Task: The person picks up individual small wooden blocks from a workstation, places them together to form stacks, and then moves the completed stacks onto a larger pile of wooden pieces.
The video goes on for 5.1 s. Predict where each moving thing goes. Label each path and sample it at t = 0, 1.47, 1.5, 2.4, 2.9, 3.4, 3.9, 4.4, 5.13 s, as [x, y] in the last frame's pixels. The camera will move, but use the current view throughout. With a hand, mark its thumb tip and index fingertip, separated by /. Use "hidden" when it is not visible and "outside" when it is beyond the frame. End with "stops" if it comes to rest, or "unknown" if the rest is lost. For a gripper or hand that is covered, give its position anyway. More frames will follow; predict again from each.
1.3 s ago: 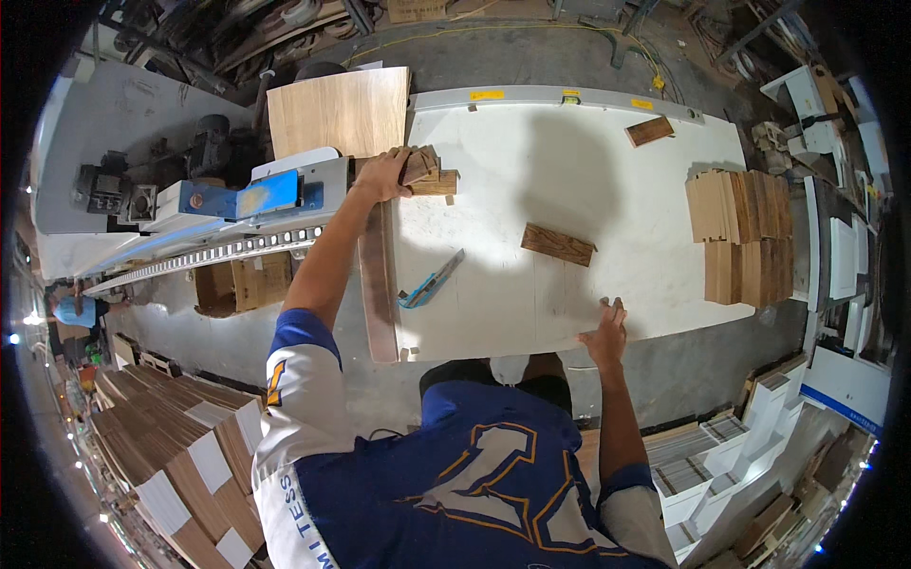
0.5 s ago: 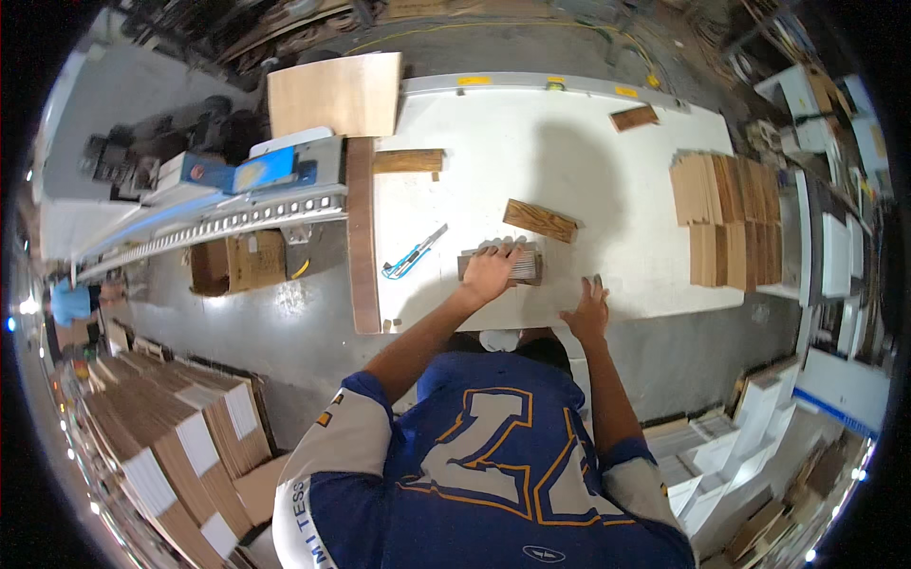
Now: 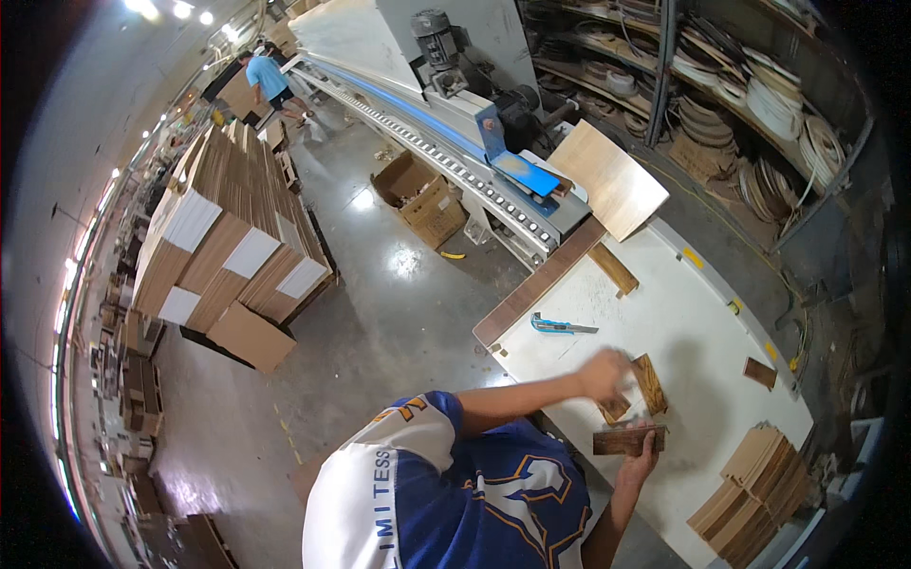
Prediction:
blue utility knife: [562, 326] [615, 427] [615, 428] [607, 435] [624, 425] [622, 429] [624, 410] [638, 368] [632, 437]
golden-brown wood-grain block: [649, 384] [649, 384] [649, 384] [649, 384] [649, 384] [649, 384] [649, 384] [648, 384] [652, 446]
dark brown wood-grain block: [628, 441] [651, 423] [651, 424] [646, 434] [642, 442] [635, 458] [636, 462] [646, 481] [643, 445]
left hand: [624, 388]/[631, 366] [616, 430]/[631, 409] [616, 431]/[630, 409] [596, 429]/[608, 411] [609, 433]/[626, 409] [612, 434]/[632, 410] [623, 406]/[641, 383] [633, 380]/[655, 359] [638, 449]/[637, 426]
right hand: [656, 430]/[653, 420] [638, 417]/[645, 413] [638, 417]/[645, 414] [628, 436]/[636, 431] [628, 434]/[643, 438] [640, 437]/[647, 425] [642, 440]/[651, 428] [673, 466]/[670, 455] [669, 435]/[666, 422]

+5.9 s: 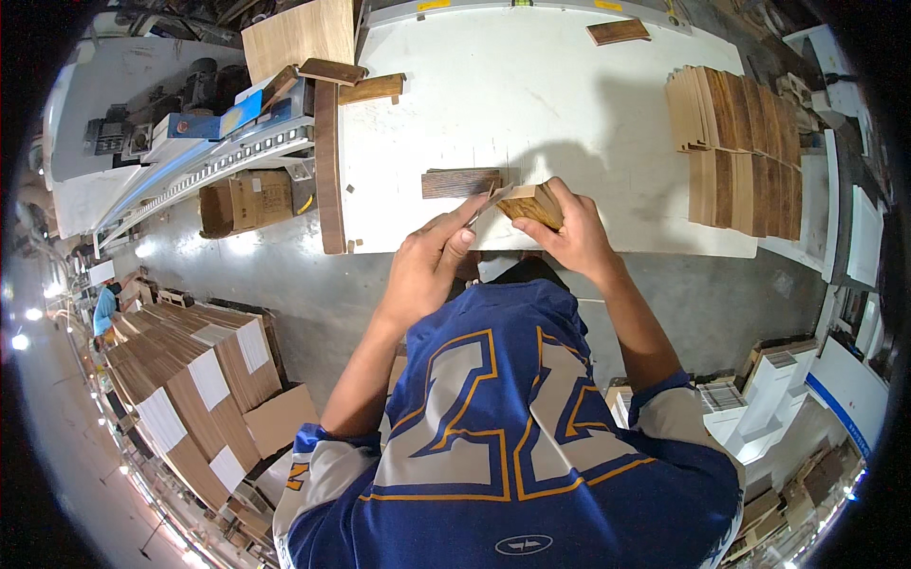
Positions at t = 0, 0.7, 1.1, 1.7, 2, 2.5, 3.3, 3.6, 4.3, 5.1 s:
small stack of wooden blocks: [461, 182] [461, 182] [461, 182] [461, 182] [461, 182] [461, 182] [480, 176] [495, 183] [541, 193] [720, 202]
blue utility knife: [474, 218] [498, 209] [497, 190] [375, 172] stops
golden-brown wood-grain block: [531, 206] [554, 216] [546, 221] [526, 205] [496, 193] [478, 194] [498, 193] [502, 205] [534, 209] [715, 200]
dark brown wood-grain block: [534, 201] [554, 213] [549, 219] [529, 210] [497, 196] [480, 191] [499, 188] [503, 198] hidden hidden
left hand: [472, 224]/[479, 192] [498, 223]/[496, 182] [494, 196]/[492, 160] [415, 164]/[398, 147] [475, 219]/[470, 173] [451, 198]/[421, 165] [471, 204]/[451, 174] [474, 210]/[450, 162] [503, 199]/[492, 171] [646, 239]/[648, 224]
right hand: [517, 218]/[542, 200] [538, 199]/[547, 190] [524, 203]/[537, 196] [533, 178]/[532, 174] [508, 178]/[510, 179] [505, 182]/[529, 177] [514, 190]/[533, 181] [521, 208]/[540, 177] [557, 217]/[565, 192] [718, 231]/[710, 227]

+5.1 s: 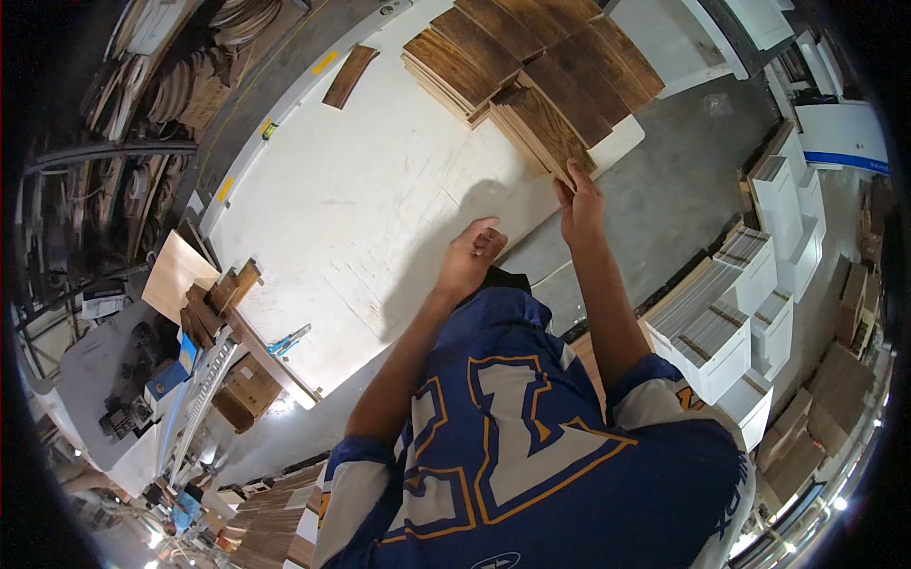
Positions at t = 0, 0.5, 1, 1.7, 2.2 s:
golden-brown wood-grain block: [548, 132] [539, 117] [562, 102] hidden hidden
left hand: [501, 237]/[496, 219] [435, 269]/[434, 257] [402, 268]/[400, 257] [226, 314]/[217, 322] [202, 291]/[195, 297]
right hand: [572, 159]/[568, 157] [567, 145]/[560, 133] [596, 141]/[589, 140] [450, 271]/[457, 250] [522, 334]/[531, 324]

